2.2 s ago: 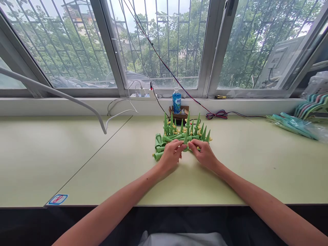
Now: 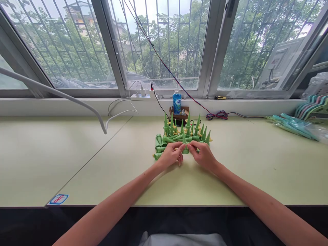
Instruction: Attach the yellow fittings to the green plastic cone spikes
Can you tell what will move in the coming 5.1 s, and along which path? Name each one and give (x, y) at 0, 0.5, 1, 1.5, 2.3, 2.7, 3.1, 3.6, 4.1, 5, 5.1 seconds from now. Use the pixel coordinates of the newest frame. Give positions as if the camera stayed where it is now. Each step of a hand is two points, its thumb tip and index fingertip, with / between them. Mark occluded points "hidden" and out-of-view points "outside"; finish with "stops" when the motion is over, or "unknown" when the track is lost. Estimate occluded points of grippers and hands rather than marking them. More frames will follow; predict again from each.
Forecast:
green plastic cone spike: (184, 143) (186, 144) (186, 144) (187, 144) (187, 144) (182, 143) (178, 147) (179, 153) stops
yellow valve fitting: (187, 146) (187, 149) (187, 150) (187, 150) (187, 151) (186, 144) (183, 154) (183, 158) stops
left hand: (188, 144)/(185, 151) (189, 146)/(188, 153) (188, 147)/(190, 154) (189, 148)/(191, 154) (187, 143)/(188, 154) (186, 143)/(184, 150) (181, 148)/(180, 144) (183, 144)/(179, 148) (181, 142)/(177, 152) (177, 141)/(181, 142) (177, 142)/(181, 143)
right hand: (188, 145)/(192, 153) (185, 150)/(193, 155) (185, 151)/(193, 156) (185, 151)/(193, 156) (183, 151)/(193, 156) (186, 146)/(191, 153) (188, 146)/(188, 148) (187, 149)/(182, 148) stops

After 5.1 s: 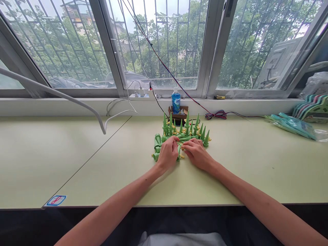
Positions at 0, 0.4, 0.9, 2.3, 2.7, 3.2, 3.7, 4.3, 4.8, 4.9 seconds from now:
left hand: (176, 142)/(180, 143) (175, 144)/(180, 147) (175, 144)/(180, 147) (183, 146)/(186, 146) (183, 147)/(185, 146) (183, 146)/(185, 146) (183, 144)/(185, 147) (180, 145)/(181, 147) (182, 150)/(181, 149) (182, 151)/(181, 149)
right hand: (186, 150)/(181, 151) (186, 150)/(182, 152) (186, 151)/(183, 152) (187, 144)/(185, 145) (189, 143)/(185, 145) (189, 142)/(185, 144) (187, 144)/(186, 145) (189, 142)/(188, 144) stops

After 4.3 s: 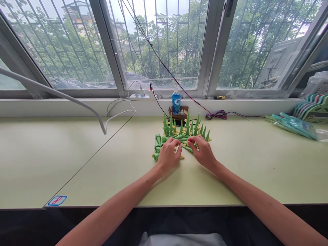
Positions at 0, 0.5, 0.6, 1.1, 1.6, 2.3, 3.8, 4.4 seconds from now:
green plastic cone spike: hidden (179, 152) (179, 152) (178, 148) (176, 142) (177, 142) stops
yellow valve fitting: (182, 158) (183, 158) (183, 158) (183, 153) (181, 144) stops
left hand: (181, 146)/(182, 147) (182, 150)/(182, 149) (183, 151)/(182, 149) (181, 148)/(181, 145) (177, 141)/(177, 139) (179, 141)/(178, 139) (181, 142)/(179, 141) (181, 142)/(179, 142)

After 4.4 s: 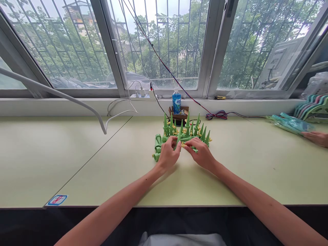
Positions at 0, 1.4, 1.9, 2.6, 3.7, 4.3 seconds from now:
right hand: (186, 147)/(185, 148) (185, 147)/(187, 153) (185, 148)/(185, 149) (187, 144)/(190, 154) stops

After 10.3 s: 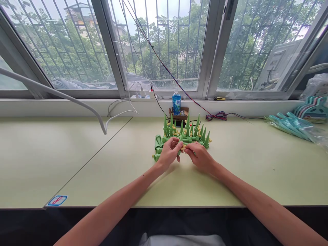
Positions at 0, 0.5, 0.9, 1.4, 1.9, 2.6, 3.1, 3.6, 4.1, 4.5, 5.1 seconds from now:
green plastic cone spike: (180, 143) (181, 143) (180, 145) (184, 146) (186, 148) (187, 150) (188, 150) (187, 151) (187, 150) (187, 132) (177, 116)
yellow valve fitting: (183, 150) (184, 150) (184, 150) (185, 152) (186, 155) (190, 156) (191, 157) (190, 158) hidden hidden hidden
left hand: (185, 142)/(181, 144) (185, 143)/(181, 144) (185, 142)/(181, 144) (186, 144)/(186, 148) (188, 146)/(189, 149) (188, 152)/(189, 153) (189, 152)/(190, 153) (187, 152)/(188, 155) (186, 147)/(186, 148) (188, 148)/(186, 155) (191, 153)/(183, 162)
right hand: (185, 149)/(187, 156) (185, 149)/(188, 157) (188, 146)/(190, 154) (191, 143)/(187, 144) (190, 143)/(188, 146) (190, 144)/(189, 146) (191, 144)/(190, 148) (188, 143)/(187, 147) (188, 139)/(188, 144) (187, 119)/(187, 126) (178, 106)/(179, 113)

